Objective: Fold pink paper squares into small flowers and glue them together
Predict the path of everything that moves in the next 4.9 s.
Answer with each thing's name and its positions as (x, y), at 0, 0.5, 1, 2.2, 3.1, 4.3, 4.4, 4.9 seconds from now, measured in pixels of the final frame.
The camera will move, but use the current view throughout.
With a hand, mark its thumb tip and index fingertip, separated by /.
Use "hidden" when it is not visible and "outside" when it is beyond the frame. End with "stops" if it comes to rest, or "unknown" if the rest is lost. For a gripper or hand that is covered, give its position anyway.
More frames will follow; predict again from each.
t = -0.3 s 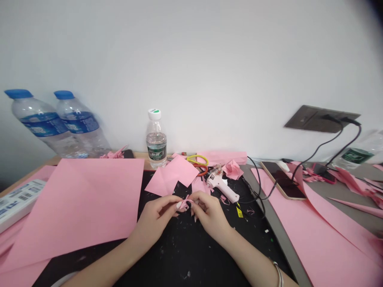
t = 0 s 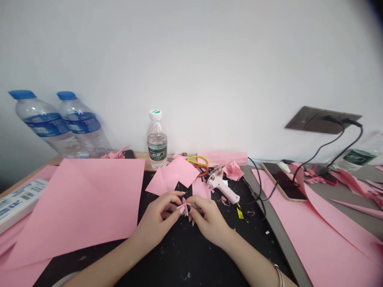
left hand: (183, 208)/(183, 209) (182, 206)/(178, 205) (179, 203)/(181, 209) (178, 206)/(185, 207) (180, 212)/(187, 209) (182, 212)/(178, 224) stops
right hand: (191, 208)/(184, 211) (191, 206)/(182, 211) (192, 206)/(187, 205) (192, 210)/(190, 220) (191, 214)/(188, 223) (190, 214)/(194, 221) (190, 215)/(194, 222) (189, 218)/(190, 225)

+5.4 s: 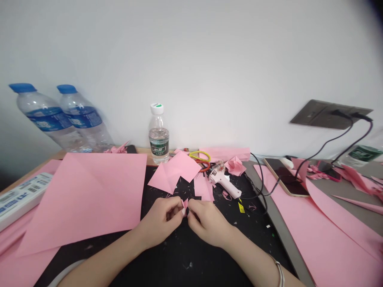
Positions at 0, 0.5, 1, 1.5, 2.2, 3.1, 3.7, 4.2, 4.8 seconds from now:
small folded pink paper flower: (186, 206) (185, 207) (184, 208) (184, 211) stops
left hand: (183, 211)/(179, 220) (181, 212)/(176, 220) (179, 210)/(179, 219) (182, 211)/(180, 221) (192, 210)/(182, 223) (188, 204)/(180, 221) stops
right hand: (191, 214)/(191, 220) (190, 215)/(191, 221) (190, 211)/(193, 218) (190, 212)/(193, 222) (187, 218)/(187, 223) (183, 211)/(187, 223) (179, 218)/(180, 233) (184, 213)/(184, 227) (182, 215)/(183, 229)

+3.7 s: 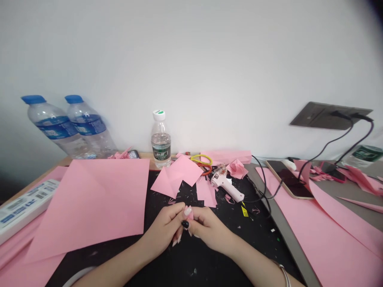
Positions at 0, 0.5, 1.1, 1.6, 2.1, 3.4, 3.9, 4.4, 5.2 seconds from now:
small folded pink paper flower: (188, 217) (187, 216) (187, 218) (186, 216) (187, 216) (188, 213) (188, 212) (190, 209) (190, 208)
left hand: (191, 208)/(185, 227) (189, 205)/(185, 225) (189, 206)/(183, 226) (195, 218)/(185, 226) (192, 213)/(178, 228) (189, 208)/(183, 223) (189, 208)/(182, 223) (189, 207)/(186, 221) (192, 206)/(187, 217)
right hand: (183, 222)/(184, 239) (187, 218)/(188, 232) (185, 220)/(187, 234) (184, 228)/(185, 235) (184, 228)/(182, 233) (193, 211)/(197, 219) (194, 210)/(196, 220) (194, 207)/(200, 218) (197, 208)/(197, 217)

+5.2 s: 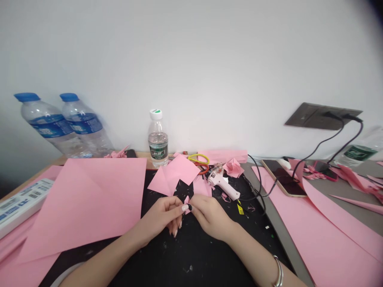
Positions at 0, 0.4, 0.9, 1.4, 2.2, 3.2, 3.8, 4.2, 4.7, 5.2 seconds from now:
left hand: (188, 204)/(183, 215) (182, 202)/(181, 210) (177, 201)/(182, 208) (182, 201)/(185, 204) (183, 204)/(187, 204) (186, 203)/(191, 202) (187, 206)/(194, 208) (186, 201)/(192, 197) (187, 206)/(192, 195) (185, 206)/(194, 207)
right hand: (193, 206)/(193, 215) (191, 203)/(193, 209) (190, 200)/(188, 206) (190, 202)/(193, 204) (193, 205)/(190, 210) (192, 209)/(186, 205) (192, 211)/(187, 211) (192, 207)/(189, 201) (192, 208)/(188, 205) (191, 212)/(183, 208)

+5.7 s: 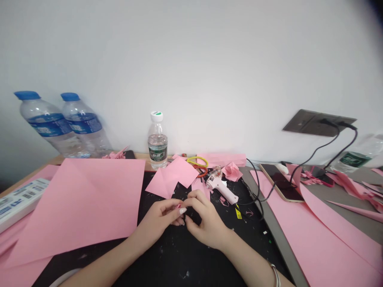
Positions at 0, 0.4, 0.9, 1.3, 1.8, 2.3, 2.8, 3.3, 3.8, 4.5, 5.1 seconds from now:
small folded pink paper flower: (181, 209) (184, 214) (184, 215) (185, 219) (186, 219) (182, 210) (182, 214) (182, 208) (182, 208) (183, 215) (184, 213)
left hand: (186, 208)/(189, 210) (189, 215)/(191, 213) (189, 216)/(183, 218) (188, 220)/(182, 225) (188, 219)/(182, 224) (186, 211)/(180, 212) (186, 215)/(178, 218) (187, 209)/(181, 206) (186, 215)/(185, 210) (189, 221)/(184, 216) (188, 214)/(185, 211)
right hand: (190, 218)/(182, 210) (188, 208)/(187, 209) (187, 206)/(190, 210) (185, 209)/(192, 212) (187, 207)/(192, 209) (189, 205)/(182, 205) (188, 209)/(182, 213) (190, 207)/(189, 213) (188, 208)/(185, 209) (184, 209)/(189, 214) (186, 205)/(194, 212)

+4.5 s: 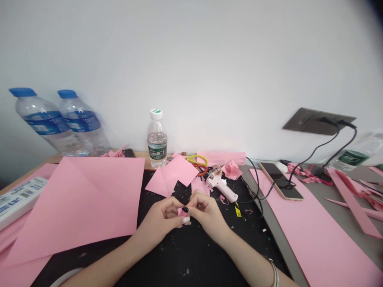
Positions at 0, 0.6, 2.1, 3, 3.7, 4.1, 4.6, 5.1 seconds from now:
small folded pink paper flower: (183, 214) (184, 211) (180, 208) (181, 200) (184, 211) (184, 212) (185, 214) (180, 201)
left hand: (189, 219)/(184, 214) (188, 213)/(185, 209) (185, 211)/(180, 209) (185, 203)/(183, 201) (188, 217)/(187, 212) (188, 218)/(187, 213) (188, 218)/(189, 217) (184, 203)/(183, 202)
right hand: (184, 208)/(189, 212) (186, 203)/(194, 210) (188, 204)/(181, 206) (191, 207)/(188, 206) (189, 203)/(193, 210) (188, 204)/(194, 210) (187, 205)/(192, 207) (191, 204)/(181, 199)

